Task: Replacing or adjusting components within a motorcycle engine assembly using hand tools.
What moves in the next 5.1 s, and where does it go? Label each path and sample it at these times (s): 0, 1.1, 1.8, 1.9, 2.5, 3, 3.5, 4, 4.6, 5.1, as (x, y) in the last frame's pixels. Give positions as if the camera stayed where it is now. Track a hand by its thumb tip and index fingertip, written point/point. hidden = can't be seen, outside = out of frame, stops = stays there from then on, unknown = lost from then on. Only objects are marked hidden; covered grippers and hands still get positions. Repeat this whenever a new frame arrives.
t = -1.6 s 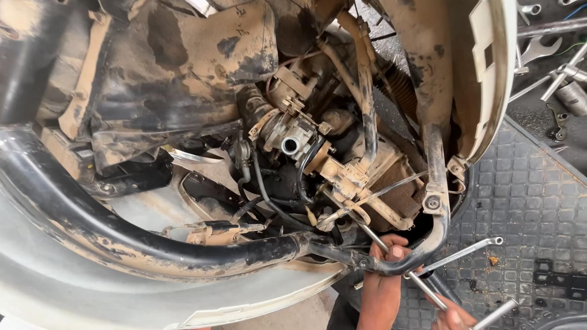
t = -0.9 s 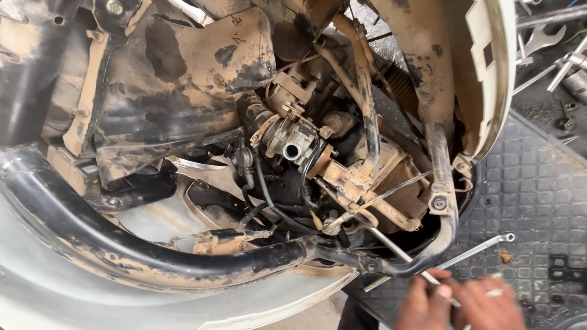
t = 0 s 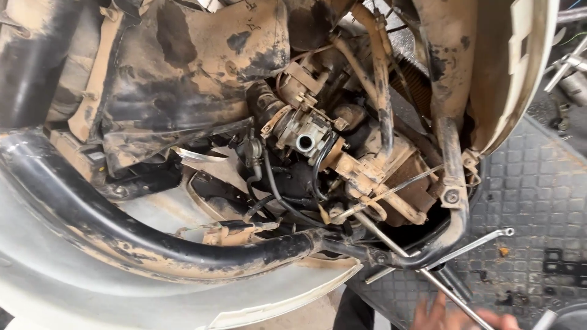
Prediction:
left hand: (421, 309)/(425, 299) (331, 164)/(335, 167) (317, 171)/(327, 172) (314, 171)/(317, 173) (317, 173)/(321, 171) (319, 174)/(323, 172) (321, 170)/(328, 170) (306, 192)/(306, 195) (315, 194)/(316, 198) (319, 189)/(319, 192)

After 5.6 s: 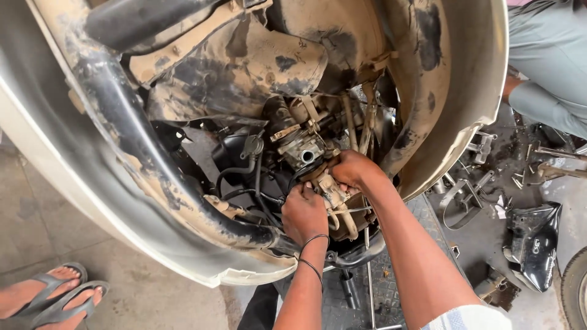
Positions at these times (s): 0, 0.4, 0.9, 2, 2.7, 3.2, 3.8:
small steel bolt: hidden hidden hidden (395, 297) (356, 313) (350, 326) (340, 327)
right hand: (330, 169)/(331, 174) (332, 169)/(331, 167) (338, 171)/(337, 167) (390, 300)/(391, 302) (354, 317)/(355, 317) (347, 328)/(347, 329) outside

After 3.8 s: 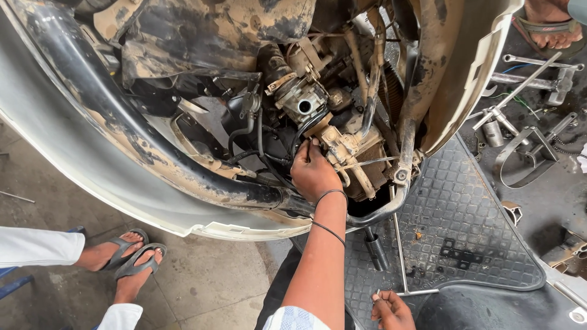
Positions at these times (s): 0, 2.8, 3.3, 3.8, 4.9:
small steel bolt: (377, 293) hidden outside outside (412, 256)
left hand: (312, 141)/(311, 142) (311, 141)/(316, 143) (308, 143)/(308, 142) (309, 150)/(311, 145) (398, 300)/(393, 277)

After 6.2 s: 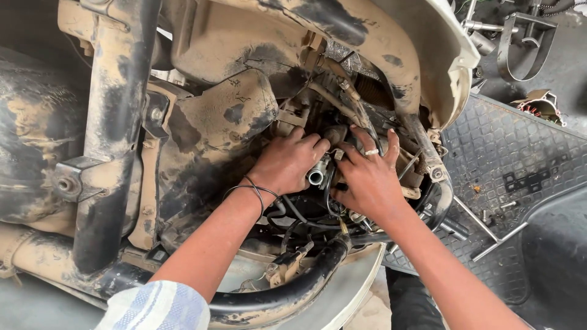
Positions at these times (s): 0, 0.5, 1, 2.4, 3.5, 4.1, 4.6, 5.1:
metal carburetor: (312, 170) (311, 170) (308, 174) (322, 150) (318, 148) (317, 151) (316, 153) (318, 157)
left hand: (303, 172)/(322, 143) (301, 179)/(319, 144) (301, 179)/(318, 148) (317, 171)/(323, 123) (315, 166)/(317, 117) (315, 174)/(324, 123) (319, 174)/(325, 124) (316, 178)/(328, 133)
right hand: (336, 195)/(342, 165) (336, 198)/(342, 165) (339, 191)/(341, 170) (263, 202)/(288, 169) (263, 201)/(302, 175) (292, 204)/(296, 197) (291, 200)/(293, 184) (385, 250)/(367, 227)

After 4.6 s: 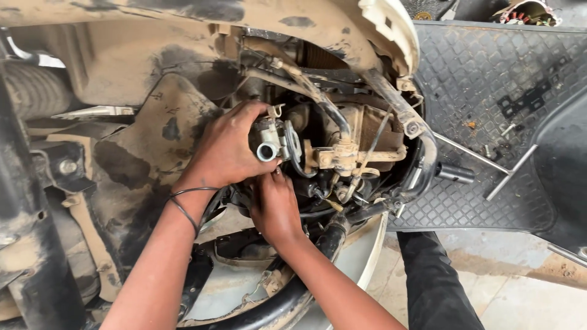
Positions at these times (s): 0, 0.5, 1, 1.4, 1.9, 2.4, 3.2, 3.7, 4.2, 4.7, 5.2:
metal carburetor: (265, 142) (268, 146) (267, 146) (267, 148) (270, 151) stops
black ring-shaped spacer gasket: hidden (344, 230) (371, 227) (378, 222) (400, 244) (391, 255) (302, 160) (294, 157) stops
left hand: (275, 163)/(265, 107) (273, 168)/(270, 116) (272, 168)/(271, 117) (273, 167)/(273, 121) (272, 169)/(275, 121) (271, 168)/(277, 122) (272, 172)/(277, 122) (272, 171)/(276, 125) stops
right hand: (261, 194)/(257, 178) (354, 234)/(330, 213) (370, 221)/(351, 214) (377, 214)/(361, 212) (395, 236)/(381, 235) (388, 244)/(370, 246) (311, 157)/(309, 155) (304, 159)/(301, 149) (301, 168)/(300, 160) (297, 170)/(298, 164) (290, 194)/(297, 154)

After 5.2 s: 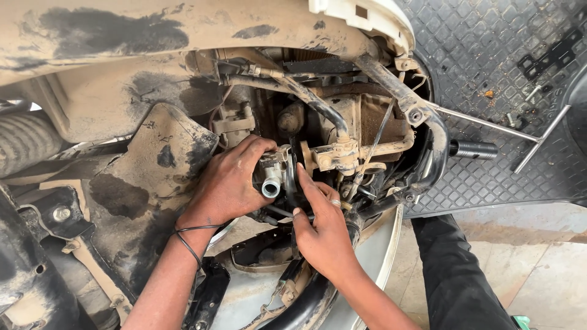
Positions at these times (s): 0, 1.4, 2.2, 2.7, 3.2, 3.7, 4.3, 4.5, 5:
metal carburetor: (271, 176) (272, 171) (277, 168) (276, 168) (276, 168) (278, 167) (277, 165) (278, 166) (282, 166)
black ring-shaped spacer gasket: (293, 174) (295, 172) (301, 165) (301, 165) (302, 162) (301, 163) (299, 164) (298, 162) (304, 163)
left hand: (275, 193)/(274, 146) (289, 154)/(291, 144) (300, 148)/(289, 133) (298, 149)/(289, 131) (303, 150)/(288, 128) (301, 158)/(286, 128) (298, 155)/(285, 127) (294, 146)/(288, 132) (302, 159)/(289, 123)
right hand: (297, 215)/(301, 169) (296, 202)/(300, 156) (289, 205)/(307, 174) (279, 200)/(312, 174) (284, 203)/(308, 174) (283, 200)/(309, 175) (288, 191)/(306, 172) (283, 196)/(303, 172) (287, 193)/(308, 172)

